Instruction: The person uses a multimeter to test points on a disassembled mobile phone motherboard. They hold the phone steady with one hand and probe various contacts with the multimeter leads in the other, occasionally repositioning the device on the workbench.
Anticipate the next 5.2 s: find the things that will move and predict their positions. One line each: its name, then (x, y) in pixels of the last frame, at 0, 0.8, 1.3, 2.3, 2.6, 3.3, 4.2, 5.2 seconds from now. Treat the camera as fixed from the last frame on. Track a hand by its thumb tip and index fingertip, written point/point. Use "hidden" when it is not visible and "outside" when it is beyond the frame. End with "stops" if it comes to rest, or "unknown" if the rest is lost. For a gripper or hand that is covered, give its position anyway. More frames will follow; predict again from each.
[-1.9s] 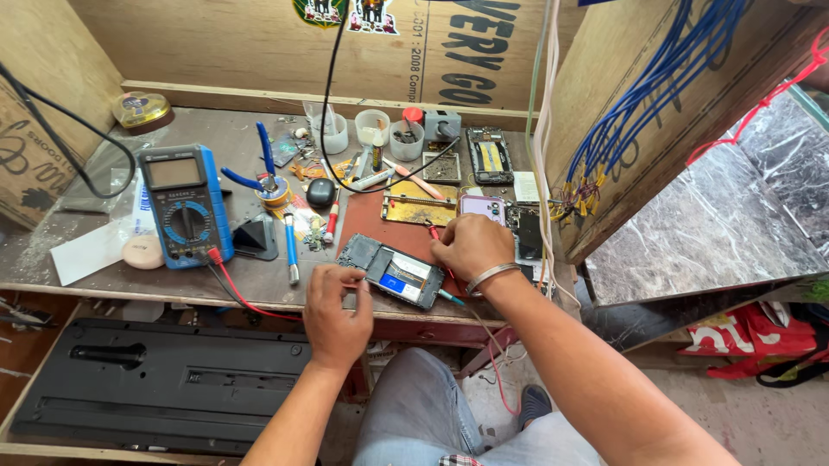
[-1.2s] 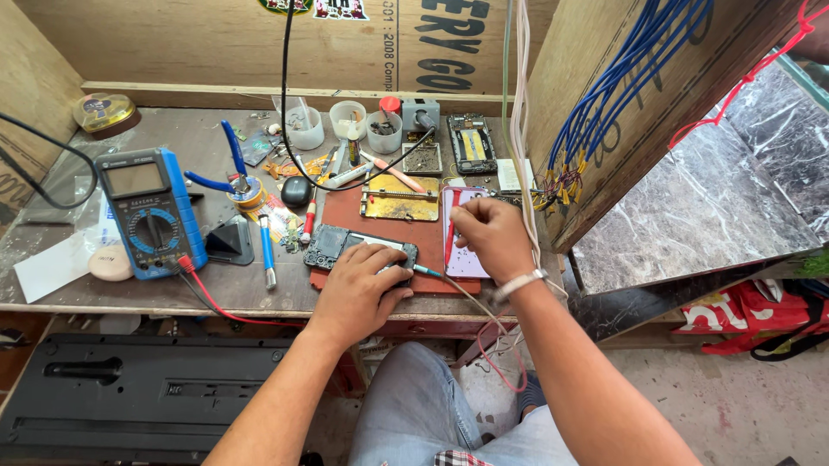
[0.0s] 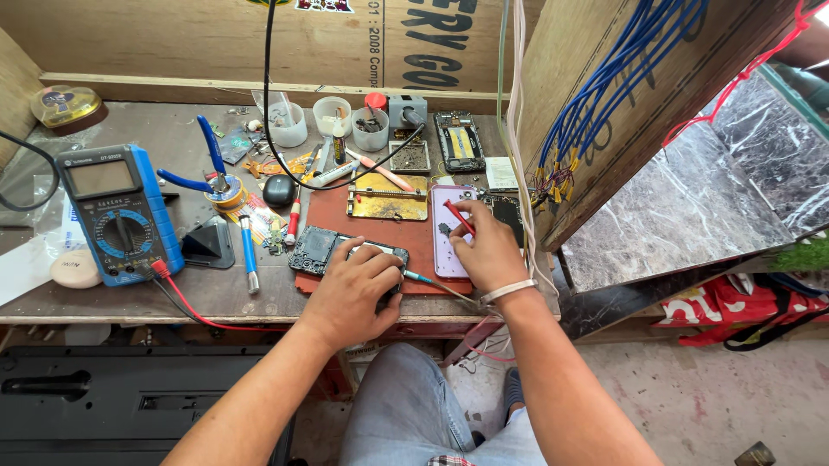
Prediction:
red precision screwdriver: (462, 220) (431, 230) (412, 245) (416, 233) (423, 219) (417, 224) (421, 224) (408, 234)
right hand: (455, 238)/(460, 208) (420, 245)/(435, 221) (412, 255)/(420, 245) (418, 245)/(417, 228) (420, 228)/(441, 180) (411, 232)/(432, 184) (417, 231)/(437, 184) (405, 232)/(417, 216)

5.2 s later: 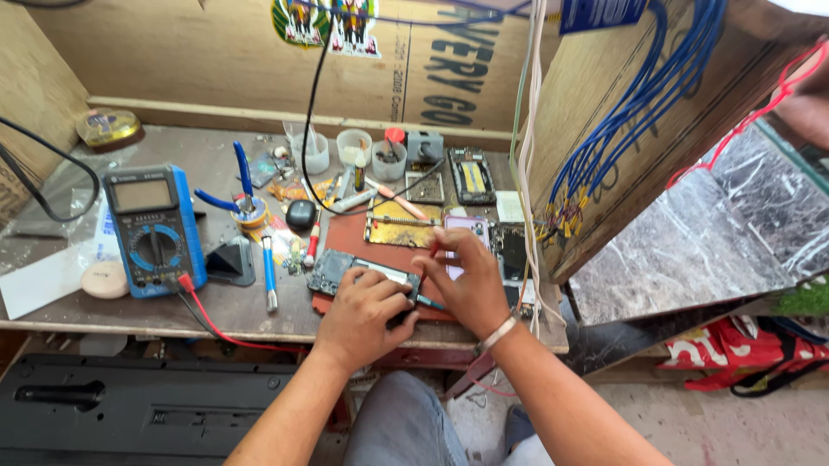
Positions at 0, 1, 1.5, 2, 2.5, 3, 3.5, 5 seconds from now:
red precision screwdriver: (429, 259) hidden hidden hidden (476, 243) (478, 257) (478, 257) (425, 270)

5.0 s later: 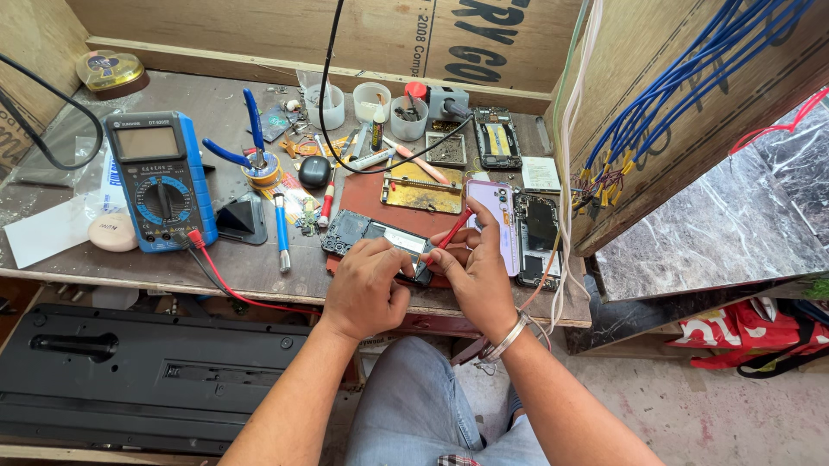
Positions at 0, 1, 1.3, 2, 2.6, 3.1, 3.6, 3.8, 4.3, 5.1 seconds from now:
red precision screwdriver: (449, 236) (436, 240) (436, 239) (426, 250) (431, 242) (427, 257) hidden hidden hidden (533, 213)
left hand: (396, 282)/(404, 270) (417, 287)/(407, 260) (417, 286)/(408, 260) (419, 288)/(401, 260) (420, 290)/(402, 266) (421, 293)/(407, 270) (423, 293)/(409, 276) (425, 293)/(410, 276) (427, 294)/(419, 270) (429, 288)/(417, 278)
right hand: (437, 254)/(468, 200) (428, 261)/(452, 203) (427, 262)/(448, 204) (423, 253)/(426, 223) (426, 241)/(437, 220) (424, 242)/(429, 225) (423, 244)/(428, 230) (423, 248)/(434, 228) (426, 251)/(436, 236) (529, 222)/(547, 182)

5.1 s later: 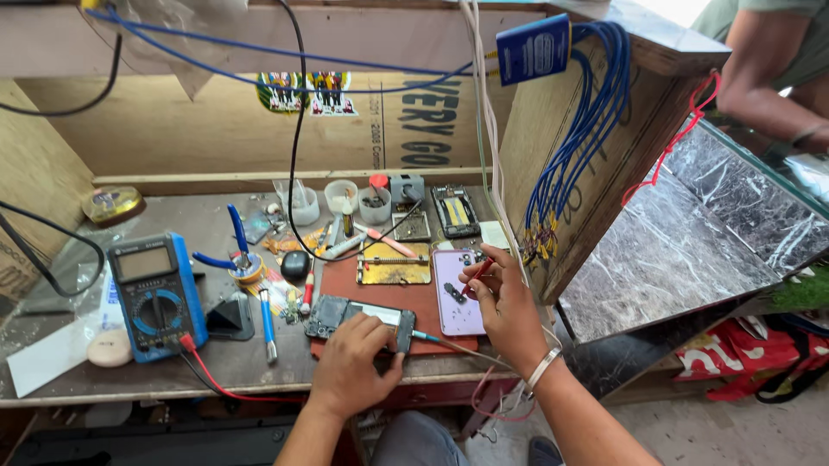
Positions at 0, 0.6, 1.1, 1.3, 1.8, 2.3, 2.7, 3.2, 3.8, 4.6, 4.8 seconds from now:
red precision screwdriver: (477, 276) (473, 284) (469, 285) (470, 284) (453, 299) (433, 308) (428, 310) stops
right hand: (476, 284)/(483, 249) (472, 291)/(478, 257) (468, 293)/(475, 258) (469, 291)/(476, 257) (452, 306)/(466, 268) (431, 320)/(439, 279) (427, 321)/(434, 282) stops

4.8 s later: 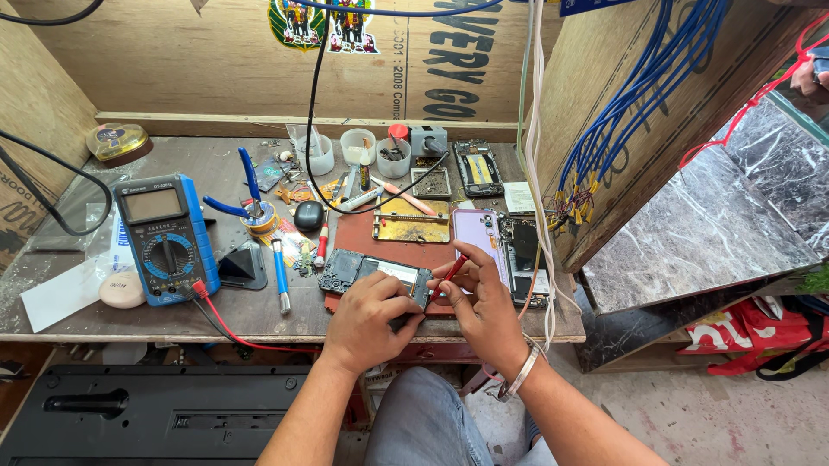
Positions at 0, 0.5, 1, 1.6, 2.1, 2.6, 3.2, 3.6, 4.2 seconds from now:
red precision screwdriver: (448, 274) (450, 274) (447, 277) (432, 283) (435, 280) (428, 286) stops
right hand: (446, 286)/(455, 244) (446, 286)/(459, 243) (445, 287)/(454, 244) (425, 296)/(429, 255) (431, 285)/(436, 260) (424, 279)/(432, 261) (426, 282)/(432, 266) (431, 284)/(434, 268) (431, 272)/(434, 257)

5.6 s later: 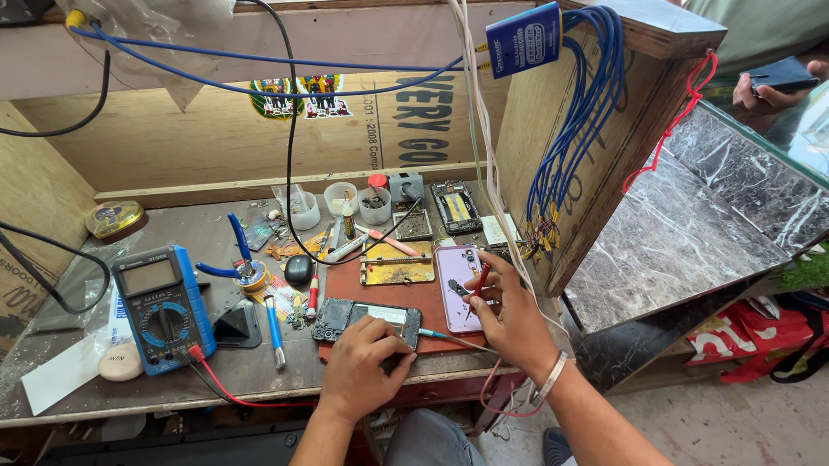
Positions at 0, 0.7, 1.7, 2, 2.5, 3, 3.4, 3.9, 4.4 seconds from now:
red precision screwdriver: (479, 285) (475, 286) (433, 287) (433, 287) (433, 286) (430, 286) (409, 301) hidden hidden
right hand: (475, 301)/(482, 254) (471, 303)/(479, 255) (424, 300)/(444, 259) (425, 298)/(443, 258) (424, 298)/(443, 257) (423, 300)/(439, 257) (402, 310)/(406, 273) (395, 292)/(390, 276) (398, 290)/(401, 274)

